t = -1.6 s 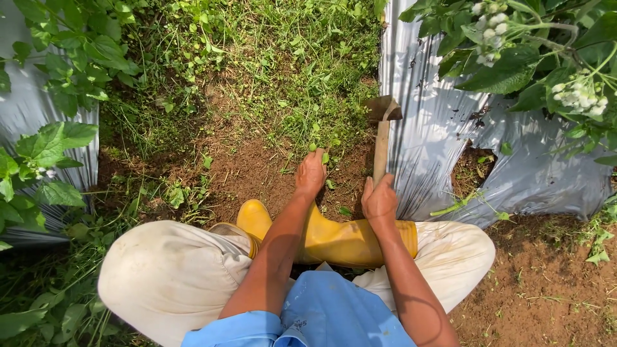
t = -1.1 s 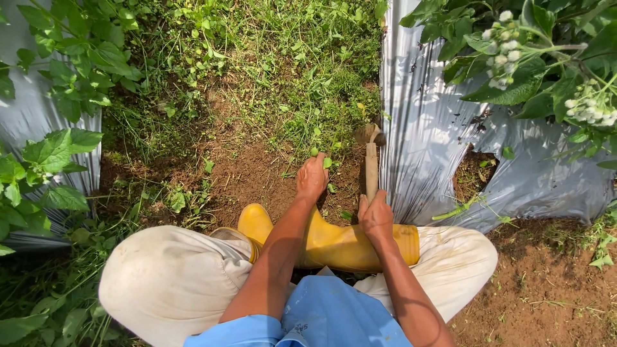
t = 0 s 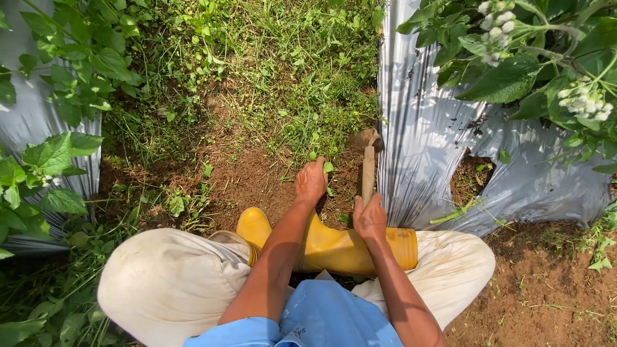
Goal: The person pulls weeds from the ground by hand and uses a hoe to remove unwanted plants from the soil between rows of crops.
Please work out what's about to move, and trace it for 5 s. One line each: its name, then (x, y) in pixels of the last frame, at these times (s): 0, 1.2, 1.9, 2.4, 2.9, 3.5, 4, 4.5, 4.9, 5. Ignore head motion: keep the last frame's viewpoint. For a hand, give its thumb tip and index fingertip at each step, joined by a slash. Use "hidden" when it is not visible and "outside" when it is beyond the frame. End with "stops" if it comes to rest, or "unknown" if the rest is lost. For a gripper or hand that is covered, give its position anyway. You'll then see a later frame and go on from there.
small hand hoe with wooden handle: (369, 162) (372, 126) (390, 95) (383, 112) (388, 106) (372, 138) (377, 140) (381, 133) (368, 162) (376, 147)
right hand: (360, 197)/(366, 200) (359, 159)/(362, 161) (372, 140)/(380, 139) (368, 152)/(372, 152) (374, 148)/(380, 149) (362, 173)/(367, 174) (361, 177)/(369, 179) (365, 174)/(372, 176) (355, 199)/(364, 203) (367, 188)/(374, 188)

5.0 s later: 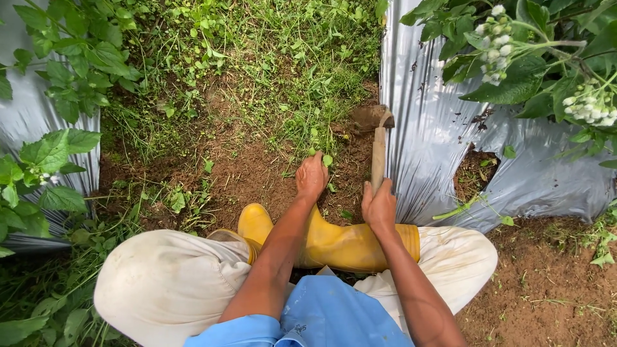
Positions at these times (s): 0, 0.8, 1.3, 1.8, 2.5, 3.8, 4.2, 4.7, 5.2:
small hand hoe with wooden handle: (379, 144) (364, 149) (365, 164) (366, 157) (380, 115) (362, 174) (358, 192) (364, 164) (370, 173)
left hand: (325, 167)/(323, 160) (323, 169)/(322, 161) (321, 169)/(321, 162) (322, 169)/(321, 160) (321, 169)/(320, 159) (327, 166)/(350, 145) (323, 175)/(330, 172) (318, 178)/(324, 175) (320, 199)/(323, 193)
right hand: (369, 185)/(377, 185) (356, 183)/(363, 187) (355, 200)/(362, 204) (360, 196)/(367, 198) (369, 158)/(373, 157) (349, 213)/(360, 215) (356, 234)/(364, 233) (362, 199)/(368, 203) (370, 214)/(378, 217)

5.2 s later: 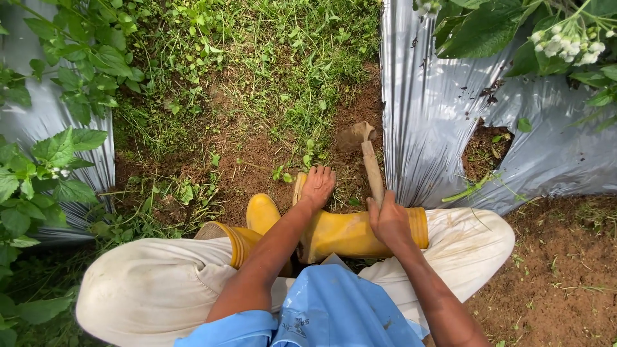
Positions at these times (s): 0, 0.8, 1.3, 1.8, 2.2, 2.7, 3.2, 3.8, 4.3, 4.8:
small hand hoe with wooden handle: (369, 157) (366, 166) (368, 182) (346, 170) (368, 124) (365, 120) (357, 132) (356, 155) (374, 136) (359, 131)
left hand: (324, 187)/(327, 182) (331, 190)/(335, 178) (334, 187)/(347, 166) (306, 166)/(314, 160) (316, 173)/(321, 166) (315, 174)/(321, 165) (316, 175)/(321, 163) (315, 173)/(326, 150) (319, 174)/(324, 167) (316, 172)/(319, 164)
right hand: (371, 199)/(380, 202) (369, 207)/(379, 208) (369, 224)/(381, 226) (344, 210)/(356, 211) (358, 157)/(361, 164) (355, 153)/(356, 161) (350, 163)/(353, 172) (354, 189)/(360, 197) (365, 172)/(368, 179) (353, 163)/(357, 170)

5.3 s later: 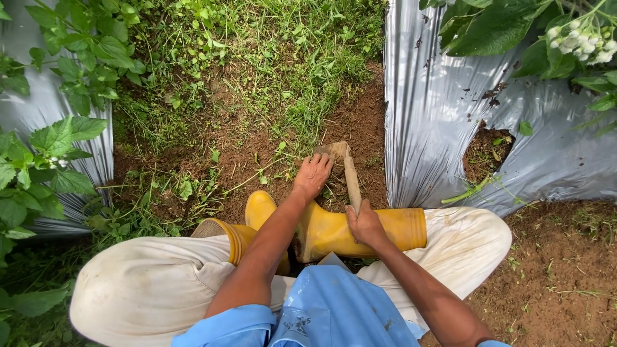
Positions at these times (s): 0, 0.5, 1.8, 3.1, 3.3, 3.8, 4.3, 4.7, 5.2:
small hand hoe with wooden handle: (349, 171) (361, 152) (351, 170) (361, 144) (337, 163) (326, 165) (336, 166) (321, 180) (340, 142)
left hand: (320, 176)/(331, 161) (324, 176)/(329, 169) (318, 169)/(327, 162) (284, 175)/(298, 161) (285, 175)/(298, 162) (287, 170)/(306, 151) (273, 170)/(281, 161) (273, 173)/(281, 159) (268, 172)/(267, 148)
right hand: (345, 206)/(355, 214) (354, 184)/(362, 191) (348, 202)/(354, 214) (348, 174)/(346, 182) (334, 194)/(333, 202) (320, 202)/(323, 210) (334, 195)/(335, 202) (322, 210)/(322, 218) (330, 178)/(330, 184)

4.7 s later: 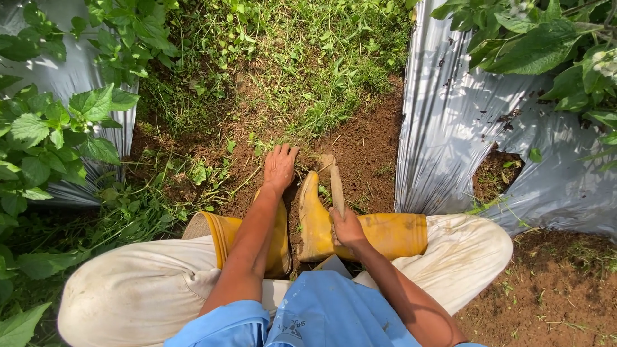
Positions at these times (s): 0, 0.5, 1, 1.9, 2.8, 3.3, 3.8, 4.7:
small hand hoe with wooden handle: (335, 179) (357, 145) (372, 119) (356, 123) (356, 126) (334, 155) (370, 107) (349, 142)
left hand: (286, 169)/(295, 156) (280, 168)/(283, 144) (283, 169)/(284, 140) (283, 168)/(284, 139) (292, 165)/(305, 151) (316, 152)/(336, 130) (310, 151)/(314, 152) (308, 155)/(313, 152)
right hand: (333, 208)/(331, 217) (344, 178)/(343, 185) (351, 150)/(352, 156) (340, 154)/(343, 163) (345, 155)/(345, 165) (325, 185)/(326, 195) (355, 135)/(354, 144) (338, 172)/(338, 182)

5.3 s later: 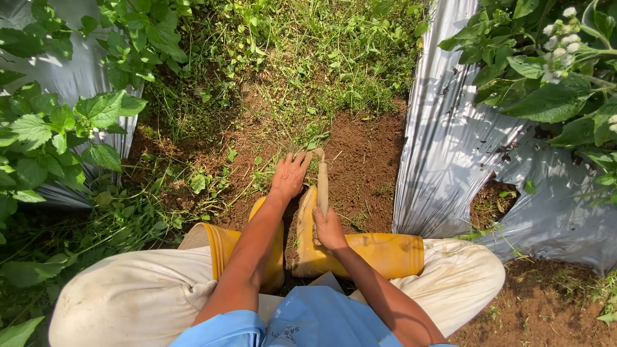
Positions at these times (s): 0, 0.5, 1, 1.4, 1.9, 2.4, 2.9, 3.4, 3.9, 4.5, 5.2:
small hand hoe with wooden handle: (323, 177) (365, 147) (348, 151) (345, 158) (335, 175) (351, 157) (357, 159) (350, 163) (313, 175) (345, 145) (346, 136)
left hand: (299, 184)/(310, 156) (289, 180)/(294, 162) (286, 182)/(294, 162) (292, 182)/(304, 166) (299, 178)/(316, 157) (295, 180)/(295, 169) (294, 183)/(298, 170) (293, 183)/(298, 166) (282, 183)/(287, 156) (277, 181)/(277, 163) (278, 181)/(278, 165)
right hand: (316, 208)/(314, 216) (347, 172)/(342, 179) (339, 178)/(339, 188) (336, 184)/(335, 193) (330, 205)/(327, 214) (338, 186)/(336, 194) (344, 183)/(341, 193) (341, 188)/(339, 197) (312, 205)/(310, 213) (331, 171)/(329, 178) (332, 164)/(332, 171)

